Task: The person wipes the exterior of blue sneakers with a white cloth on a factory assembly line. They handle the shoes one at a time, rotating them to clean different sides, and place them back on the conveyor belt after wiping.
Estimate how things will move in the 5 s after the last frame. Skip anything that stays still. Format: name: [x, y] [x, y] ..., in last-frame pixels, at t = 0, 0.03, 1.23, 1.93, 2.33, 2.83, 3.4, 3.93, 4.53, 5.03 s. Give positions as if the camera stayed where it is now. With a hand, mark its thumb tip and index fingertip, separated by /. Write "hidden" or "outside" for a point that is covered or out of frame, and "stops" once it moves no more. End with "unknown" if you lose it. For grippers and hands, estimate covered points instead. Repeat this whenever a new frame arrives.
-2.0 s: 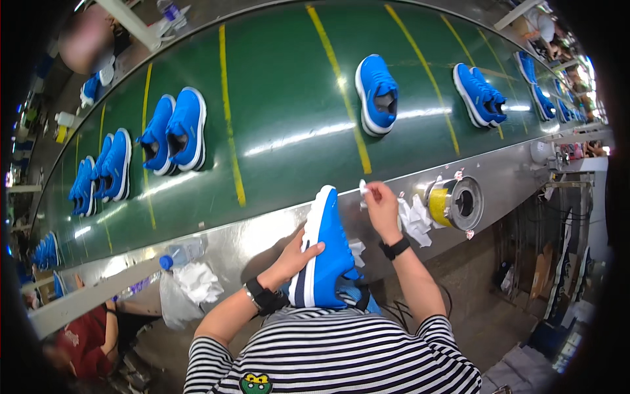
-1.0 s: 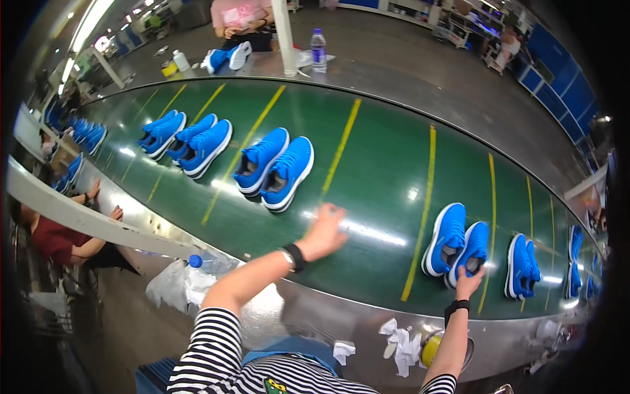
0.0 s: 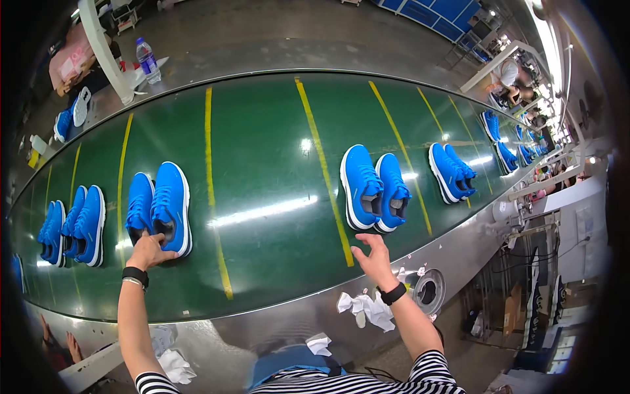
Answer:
blue sneaker with white sole: [140, 208] [141, 208] [204, 356] [203, 357] [211, 344] [212, 364] [206, 373] [201, 374] [205, 370] [210, 367]
blue sneaker with white sole: [171, 208] [173, 208] [246, 337] stops
white cloth scrap: [319, 345] [319, 345] [307, 338] [311, 325] [339, 312] [342, 303] stops
left hand: [175, 258]/[163, 244] [175, 258]/[163, 244] [263, 383]/[252, 368] [223, 373]/[202, 355] [226, 358]/[204, 336] [225, 375]/[202, 349] stops
right hand: [356, 247]/[361, 235] [355, 246]/[360, 234] [308, 342]/[309, 325] [317, 325]/[312, 319] [343, 318]/[343, 316] [269, 343]/[267, 338] [220, 325]/[219, 317] [212, 319]/[221, 312] [214, 319]/[221, 315] [218, 310]/[221, 309]

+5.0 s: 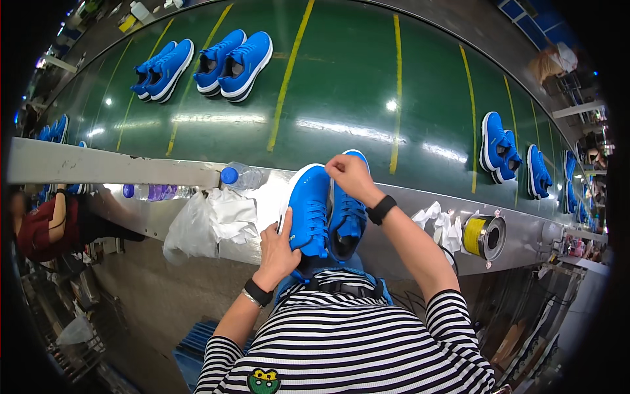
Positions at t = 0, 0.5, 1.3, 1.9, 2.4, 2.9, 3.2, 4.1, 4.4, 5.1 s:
blue sneaker with white sole: [309, 213] [301, 213] [286, 217] [282, 217] [287, 218] [304, 233] stops
small white wiping cloth: hidden hidden [462, 226] [482, 235] [492, 232] [377, 207] [318, 207] [326, 210] [325, 211] [317, 200]
left hand: [294, 249]/[288, 209] [286, 249]/[281, 209] [279, 241]/[268, 208] [276, 237]/[263, 207] [282, 239]/[270, 207] [293, 262]/[284, 223] [297, 264]/[288, 225] stops
right hand: [331, 169]/[332, 170] [423, 237]/[423, 239] [456, 234]/[459, 233] [484, 238]/[483, 236] [496, 239]/[497, 235] [379, 206]/[379, 205] [313, 204]/[318, 200] [314, 202]/[320, 199] stops

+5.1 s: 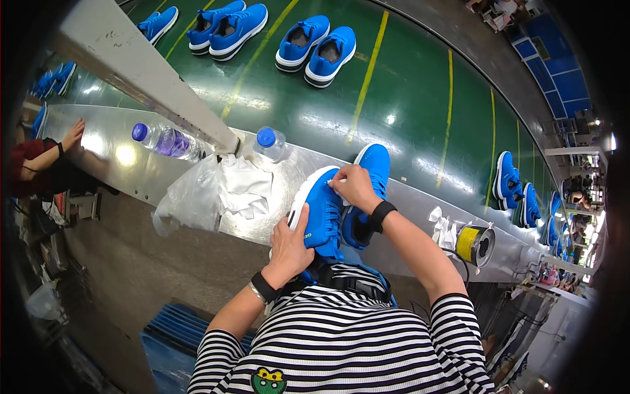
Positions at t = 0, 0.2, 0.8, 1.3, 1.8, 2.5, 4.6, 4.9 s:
blue sneaker with white sole: [320, 213] [320, 213] [322, 215] [321, 212] [308, 201] [278, 199] [306, 218] [309, 219]
small white wiping cloth: [333, 184] [331, 185] [338, 191] [314, 207] [426, 244] [460, 231] [319, 177] [324, 177]
left hand: [307, 247]/[305, 204] [309, 248]/[306, 205] [310, 250]/[307, 207] [302, 247]/[302, 205] [300, 223]/[291, 188] [270, 218]/[259, 197] [295, 249]/[305, 202] [298, 250]/[307, 204]
right hand: [331, 182]/[336, 183] [331, 184]/[333, 186] [339, 183]/[340, 184] [322, 208]/[321, 206] [424, 241]/[424, 236] [465, 234]/[464, 231] [326, 173]/[327, 171] [327, 173]/[329, 172]

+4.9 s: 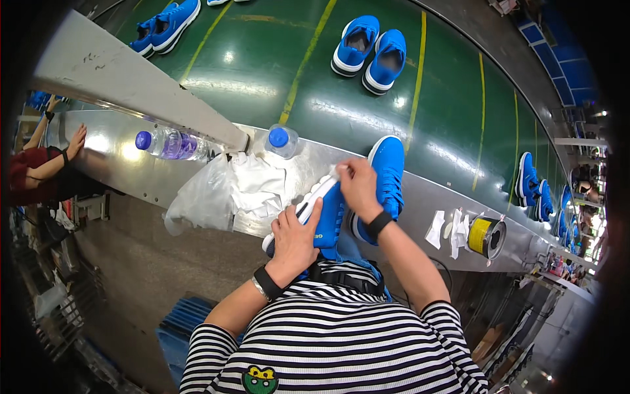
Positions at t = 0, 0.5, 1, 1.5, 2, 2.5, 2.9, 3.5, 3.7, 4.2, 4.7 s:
blue sneaker with white sole: [323, 215] [323, 213] [323, 212] [323, 209] [325, 209] [317, 217] [314, 222] [315, 209] [315, 211] [313, 197] [321, 185]
small white wiping cloth: [337, 171] [334, 178] [342, 167] [344, 164] [316, 194] [341, 165] [337, 173] [390, 216] [411, 222] [412, 224] [443, 223]
left hand: [312, 246]/[321, 200] [313, 246]/[319, 200] [312, 246]/[310, 203] [315, 248]/[310, 202] [315, 247]/[295, 198] [298, 236]/[292, 204] [290, 222]/[297, 209] [281, 217]/[288, 203] [288, 223]/[287, 204] [299, 231]/[283, 191] [314, 219]/[306, 190]
right hand: [340, 167]/[342, 167] [338, 178]/[339, 178] [342, 170]/[343, 167] [345, 166]/[347, 165] [321, 200]/[320, 199] [347, 163]/[348, 164] [337, 181]/[339, 181] [397, 219]/[396, 216] [416, 223]/[414, 222] [418, 227]/[418, 221] [445, 225]/[447, 223]

